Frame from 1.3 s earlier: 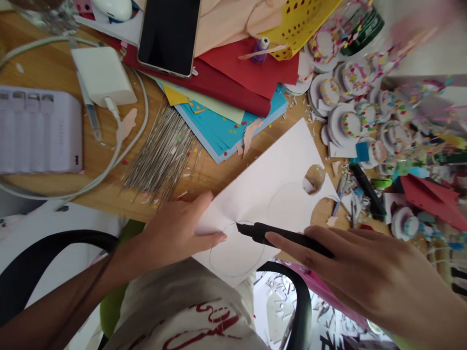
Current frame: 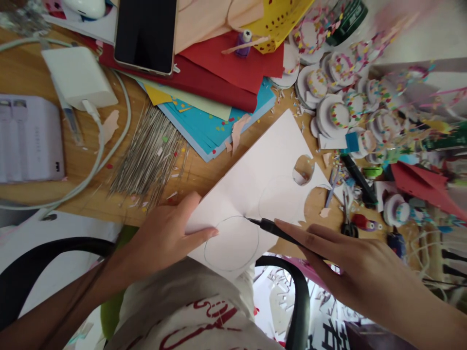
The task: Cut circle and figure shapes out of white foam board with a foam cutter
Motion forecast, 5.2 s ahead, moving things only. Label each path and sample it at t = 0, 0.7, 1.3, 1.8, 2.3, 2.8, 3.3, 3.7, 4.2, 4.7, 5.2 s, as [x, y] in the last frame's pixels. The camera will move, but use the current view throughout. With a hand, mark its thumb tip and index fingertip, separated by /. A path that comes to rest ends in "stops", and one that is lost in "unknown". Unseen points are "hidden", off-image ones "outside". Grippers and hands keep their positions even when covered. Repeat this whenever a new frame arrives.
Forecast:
white foam board with drawn circles: [255, 195] [255, 197] [256, 200] [241, 199] [226, 198] [224, 194] stops
black handheld foam cutter: [292, 238] [301, 253] [303, 274] [346, 292] [309, 273] [281, 227] [283, 218] [292, 224] [299, 244] [303, 258] [364, 296]
white foam board offcut: [288, 214] [291, 216] [293, 220] [290, 203] [287, 187] stops
right hand: [311, 245]/[279, 219] [309, 260]/[286, 230] [307, 279]/[290, 243] [330, 286]/[326, 246] [311, 267]/[286, 239] [300, 240]/[267, 217] [307, 235]/[270, 212] [314, 239]/[278, 214] [305, 253]/[282, 221] [307, 263]/[288, 229] [342, 291]/[333, 250]

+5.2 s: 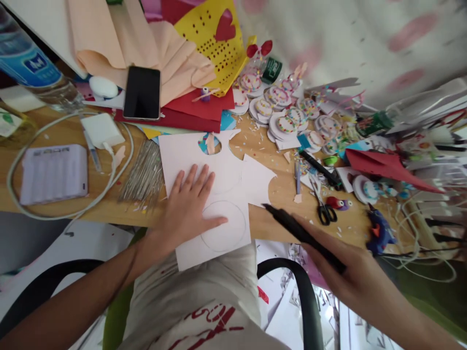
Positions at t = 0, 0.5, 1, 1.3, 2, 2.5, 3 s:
black handheld foam cutter: [305, 236] [279, 230] [272, 225] [271, 225] [273, 243] [302, 208] [274, 192]
left hand: [225, 216]/[214, 174] [225, 188]/[227, 165] [225, 189]/[228, 165] unknown
right hand: [303, 247]/[289, 216] [285, 240]/[268, 211] [280, 239]/[262, 212] [281, 240]/[263, 210] [282, 255]/[264, 222] [307, 225]/[299, 190] [252, 228]/[243, 206]

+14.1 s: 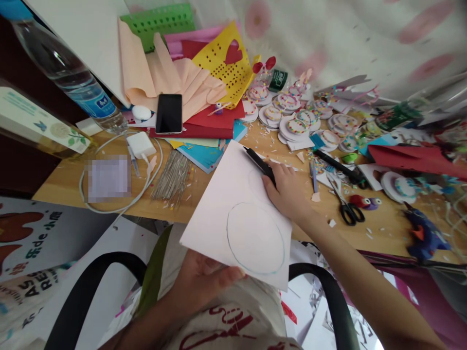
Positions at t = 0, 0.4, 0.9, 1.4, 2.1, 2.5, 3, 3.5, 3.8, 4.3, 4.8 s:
white foam board with drawn circles: [242, 216] [237, 216] [240, 217] [231, 214] [226, 210] [225, 209] [226, 210] [229, 212] [224, 212] [221, 200] [251, 196]
black handheld foam cutter: [263, 166] [258, 166] [257, 166] [255, 163] [253, 159] [252, 158] [252, 159] [252, 159] [252, 158] [258, 153] [282, 197]
left hand: [243, 267]/[239, 256] [238, 261]/[240, 295] [250, 270]/[251, 289] [240, 267]/[239, 290] [242, 264]/[241, 292] [241, 265]/[237, 297] [236, 261]/[239, 295] [253, 273]/[246, 289] [252, 275]/[242, 288] [230, 251]/[225, 263] [210, 253]/[216, 256]
right hand: [264, 177]/[263, 164] [261, 176]/[258, 165] [261, 177]/[258, 165] [258, 175]/[255, 168] [256, 170]/[256, 164] [255, 170]/[255, 162] [256, 170]/[258, 161] [256, 170]/[259, 160] [255, 170]/[259, 159] [263, 164]/[260, 151] [280, 216]/[274, 197]

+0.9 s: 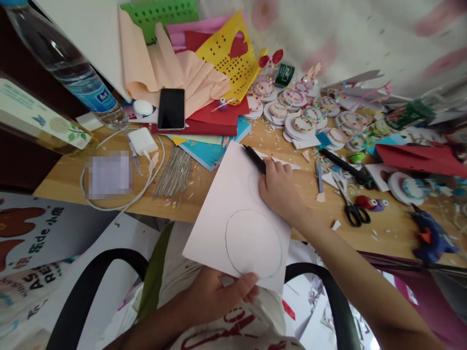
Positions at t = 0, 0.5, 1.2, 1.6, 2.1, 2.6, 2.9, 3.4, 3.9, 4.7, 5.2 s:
white foam board with drawn circles: [243, 216] [234, 212] [229, 209] [228, 208] [229, 209] [231, 211] [227, 210] [224, 198] [257, 194] [260, 202] [261, 202]
black handheld foam cutter: [261, 164] [259, 161] [257, 156] [256, 156] [256, 156] [256, 156] [256, 156] [262, 150] [288, 197] [241, 235] [238, 237]
left hand: [254, 271]/[254, 290] [244, 268]/[242, 291] [247, 266]/[245, 293] [245, 267]/[240, 298] [241, 263]/[243, 296] [258, 274]/[250, 289] [256, 275]/[246, 288] [234, 252]/[229, 264] [214, 254]/[219, 256] [209, 218]/[202, 237] [209, 217]/[204, 236]
right hand: [265, 175]/[262, 163] [262, 173]/[259, 166] [260, 168]/[260, 162] [259, 168]/[259, 160] [260, 168]/[262, 159] [260, 168]/[263, 158] [259, 168]/[263, 157] [268, 162]/[265, 149] [285, 217]/[280, 197] [250, 249]/[234, 220] [244, 255]/[231, 222]

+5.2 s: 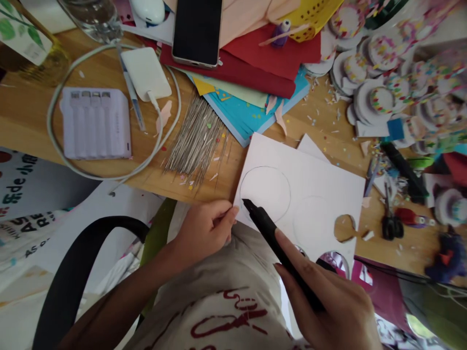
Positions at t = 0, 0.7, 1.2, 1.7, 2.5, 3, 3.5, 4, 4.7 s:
white foam board with drawn circles: [301, 199] [299, 199] [298, 199] [298, 200] [312, 205] stops
black handheld foam cutter: [283, 250] [280, 252] [280, 253] [270, 253] [287, 257] [277, 255] [278, 258] [285, 256] [389, 256]
left hand: [237, 209]/[228, 232] [237, 207]/[232, 229] [237, 207]/[232, 229] [237, 206]/[231, 229] [286, 151]/[277, 166] [302, 166]/[319, 157] [301, 165]/[320, 156] unknown
right hand: [284, 268]/[281, 232] [281, 270]/[277, 234] [281, 270]/[275, 235] [269, 271]/[265, 232] [291, 270]/[279, 229] [286, 278]/[273, 231] [287, 282]/[272, 236] [297, 284]/[276, 242] [391, 273]/[393, 234]

